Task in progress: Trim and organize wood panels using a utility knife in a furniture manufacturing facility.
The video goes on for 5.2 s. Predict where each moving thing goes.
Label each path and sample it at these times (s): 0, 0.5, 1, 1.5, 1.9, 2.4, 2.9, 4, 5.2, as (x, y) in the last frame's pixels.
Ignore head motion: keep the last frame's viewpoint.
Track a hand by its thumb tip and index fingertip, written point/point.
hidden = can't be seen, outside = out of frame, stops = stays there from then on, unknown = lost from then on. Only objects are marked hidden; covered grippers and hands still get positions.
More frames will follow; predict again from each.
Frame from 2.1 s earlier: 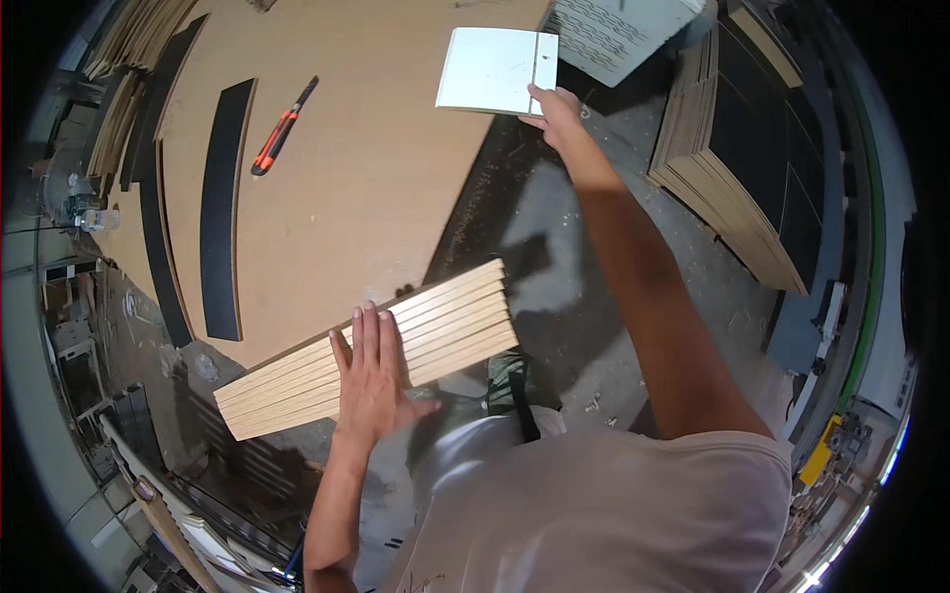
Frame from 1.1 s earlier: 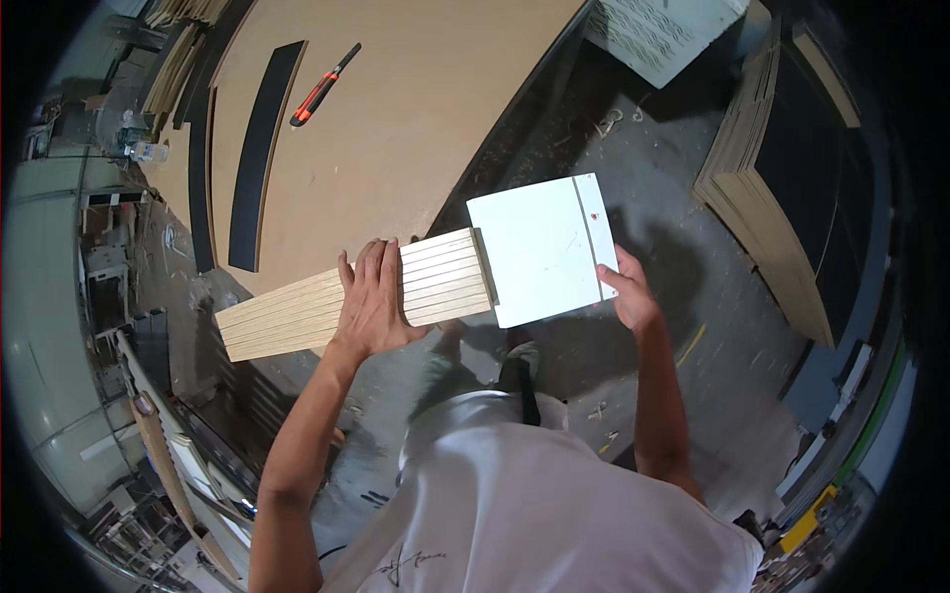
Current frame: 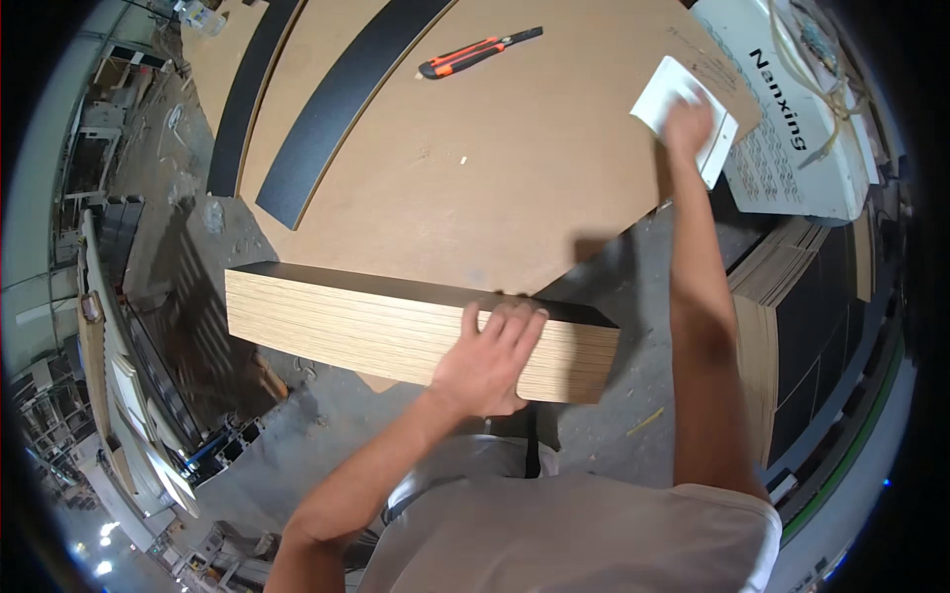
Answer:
stack of black wood panels with light edges: (413, 335) (425, 339) (461, 341) (490, 345) (507, 337) (502, 341) (510, 341) (521, 341) (522, 338)
white square board: (684, 119) (688, 160) stops
orange and black utility knife: (472, 53) (501, 82) (677, 276) (639, 297) (604, 280) (610, 304) (560, 394) (570, 356) (579, 306)
left hand: (521, 394)/(535, 310) (528, 389)/(538, 309) (507, 376)/(533, 300) (499, 375)/(530, 300) (489, 378)/(518, 299) (492, 379)/(521, 297) (482, 383)/(511, 299) (495, 400)/(510, 296) (495, 403)/(525, 307)
right hand: (675, 98)/(690, 91) (507, 98)/(504, 82) (675, 273)/(674, 268) (622, 293)/(622, 291) (602, 274)/(572, 283) (608, 314)/(590, 301) (554, 402)/(553, 393) (563, 361)/(557, 348) (574, 310)/(560, 299)

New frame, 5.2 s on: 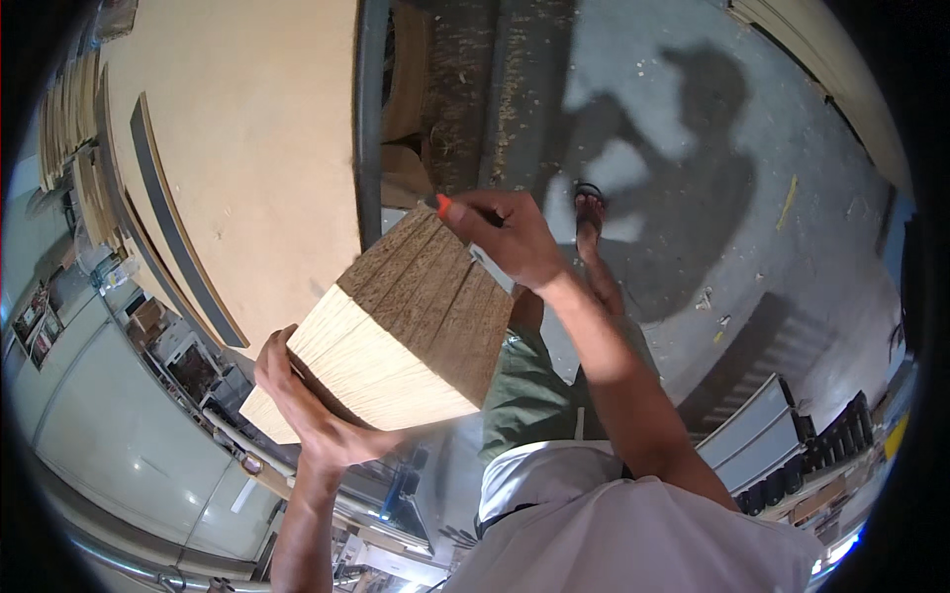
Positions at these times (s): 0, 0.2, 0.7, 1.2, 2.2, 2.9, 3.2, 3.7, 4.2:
stack of black wood panels with light edges: (371, 338) (368, 341) (372, 334) (367, 336) (362, 337) (325, 294) (379, 299) (336, 335) (283, 331)
orange and black utility knife: (447, 208) (449, 166) (514, 208) (535, 299) (496, 283) (419, 194) (527, 264) (396, 383) (343, 308)
left hand: (422, 418)/(289, 338) (409, 417)/(276, 338) (401, 413)/(270, 336) (393, 407)/(272, 334) (397, 416)/(265, 343) (330, 343)/(261, 327) (402, 344)/(277, 275) (295, 392)/(289, 346) (307, 388)/(293, 356)
right hand: (447, 218)/(446, 207) (417, 194)/(421, 207) (471, 254)/(466, 255) (532, 322)/(531, 293) (495, 295)/(487, 275) (397, 231)/(397, 223) (511, 265)/(507, 273) (373, 387)/(379, 365) (314, 326)/(325, 267)

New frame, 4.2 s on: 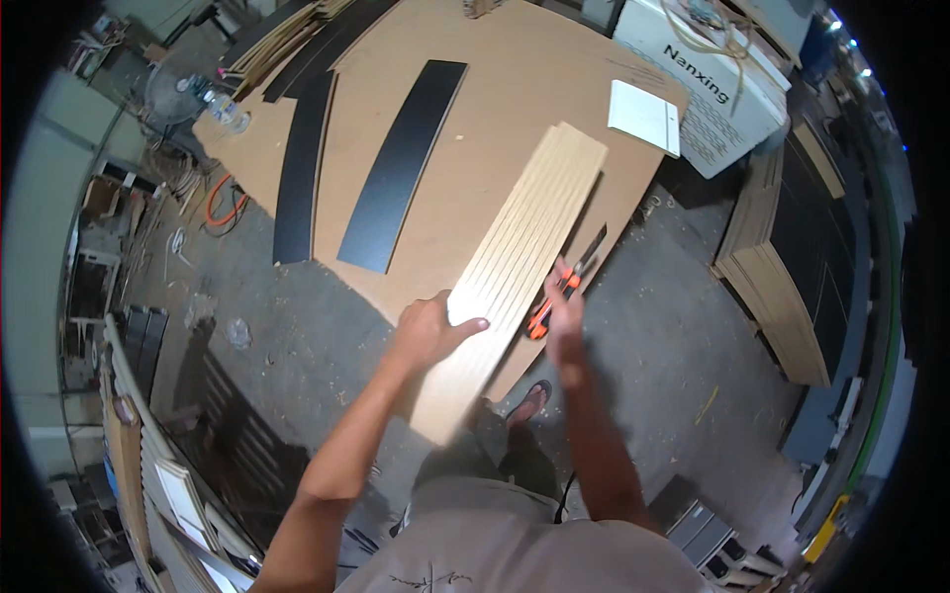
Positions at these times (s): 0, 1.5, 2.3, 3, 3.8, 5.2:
stack of black wood panels with light edges: (508, 274) (531, 289) (553, 284) (556, 283) (557, 279) (587, 293)
white square board: (644, 117) (637, 137) (687, 326) (682, 321) (644, 134) (644, 134)
orange and black utility knife: (564, 288) (659, 174) (706, 374) (709, 368) (663, 174) (616, 302)
left hand: (484, 326)/(451, 306) (516, 329)/(537, 254) (568, 337)/(589, 251) (591, 345)/(606, 262) (584, 341)/(601, 266) (572, 335)/(603, 260)
right hand: (550, 282)/(552, 265) (659, 145)/(657, 154) (696, 368)/(694, 360) (694, 368)/(692, 360) (653, 168)/(651, 180) (615, 292)/(602, 296)

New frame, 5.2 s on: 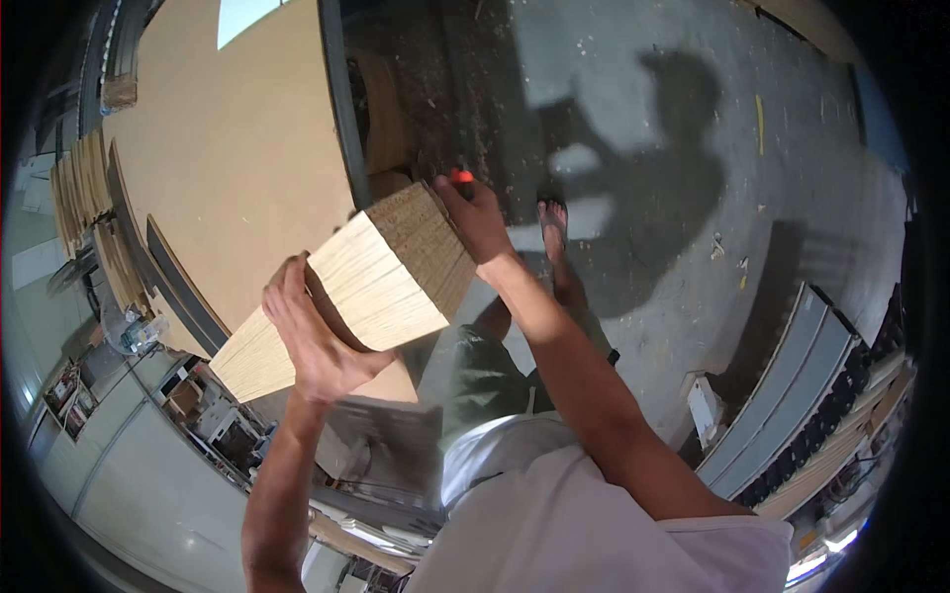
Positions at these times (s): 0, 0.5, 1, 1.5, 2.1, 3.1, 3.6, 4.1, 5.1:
stack of black wood panels with light edges: (341, 296) (356, 292) (358, 289) (362, 293) (358, 294) (348, 291) (334, 303) (302, 329) (309, 321)
orange and black utility knife: (462, 179) (504, 241) (502, 303) (464, 246) (467, 242) (423, 170) (489, 196) (490, 112) (285, 62)
left hand: (386, 334)/(308, 257) (384, 334)/(307, 256) (377, 348)/(294, 265) (396, 361)/(290, 267) (389, 349)/(297, 264) (391, 339)/(301, 259) (402, 330)/(313, 250) (419, 322)/(335, 238) (236, 359)/(245, 333)
right hand: (443, 175)/(438, 188) (502, 249)/(500, 245) (505, 313)/(503, 299) (463, 254)/(464, 237) (462, 249)/(463, 235) (429, 168)/(421, 175) (458, 203)/(456, 205) (466, 129)/(468, 103) (487, 161)/(442, 151)

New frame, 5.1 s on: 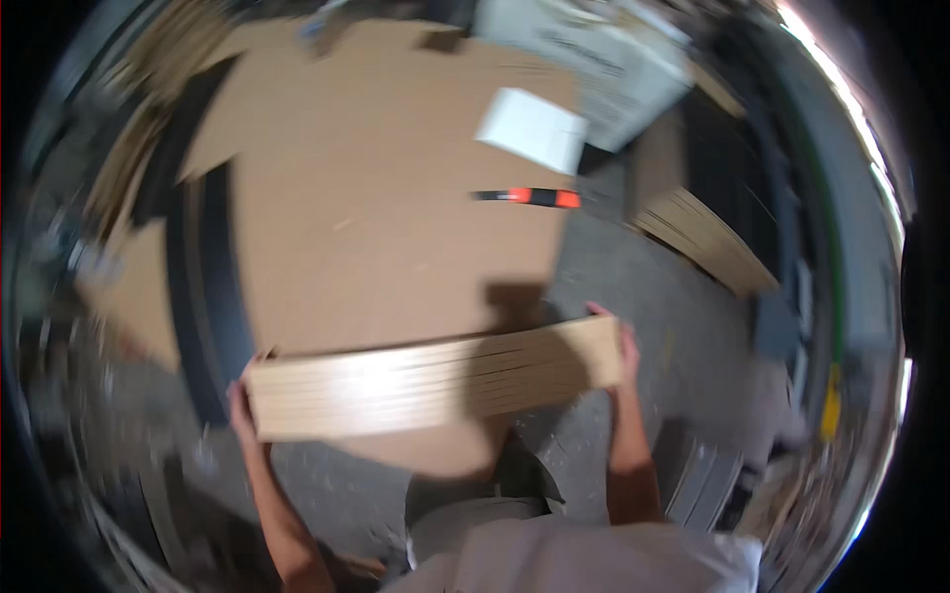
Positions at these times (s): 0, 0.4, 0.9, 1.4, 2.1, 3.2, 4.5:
stack of black wood panels with light edges: (433, 382) (450, 378) (522, 406) (617, 429) (683, 366) (773, 182) (724, 124)
left hand: (232, 381)/(257, 360) (237, 365)/(258, 352) (324, 362)/(344, 363) (578, 327)/(566, 362) (647, 288)/(634, 299) (760, 97)/(747, 97) (706, 79)/(693, 83)
right hand: (628, 325)/(593, 312) (609, 326)/(586, 316) (648, 370)/(634, 374) (679, 456)/(670, 451) (733, 409)/(715, 410) (794, 248)/(782, 244) (769, 194)/(757, 199)

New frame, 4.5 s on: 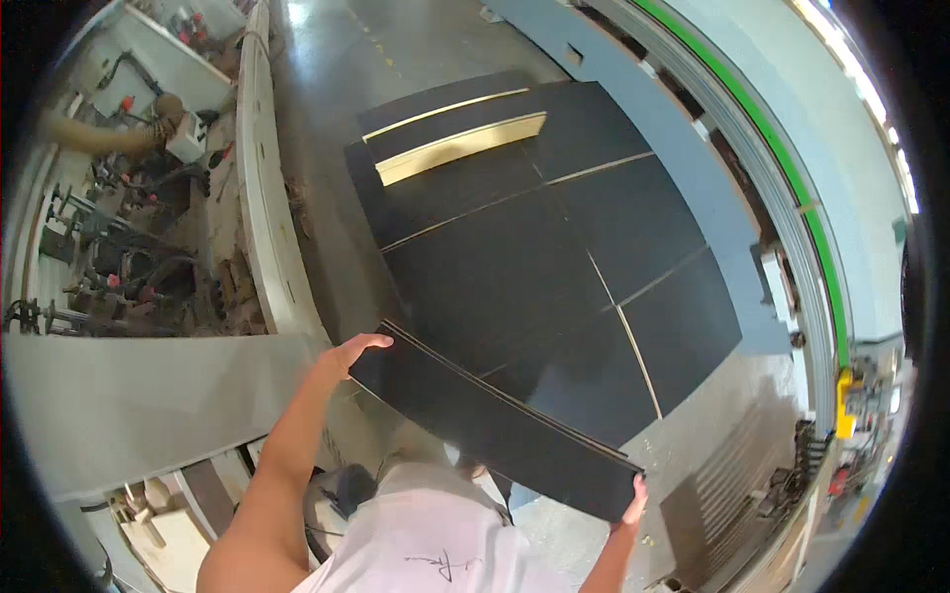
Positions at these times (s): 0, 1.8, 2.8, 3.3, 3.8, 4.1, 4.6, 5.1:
stack of black wood panels with light edges: (490, 427) (474, 214) (478, 193) (474, 186) (475, 198) (476, 197) (470, 197) (474, 183)
left hand: (391, 343)/(386, 348) (377, 204)/(374, 226) (376, 188)/(382, 205) (374, 189)/(384, 204) (368, 194)/(379, 204) (370, 193)/(380, 202) (373, 201)/(377, 214) (380, 188)/(391, 199)
right hand: (639, 473)/(623, 463) (562, 143)/(565, 162) (537, 161)/(521, 165) (553, 130)/(573, 135) (551, 144)/(554, 145) (554, 143)/(554, 146) (547, 140)/(556, 141) (514, 342)/(537, 329)

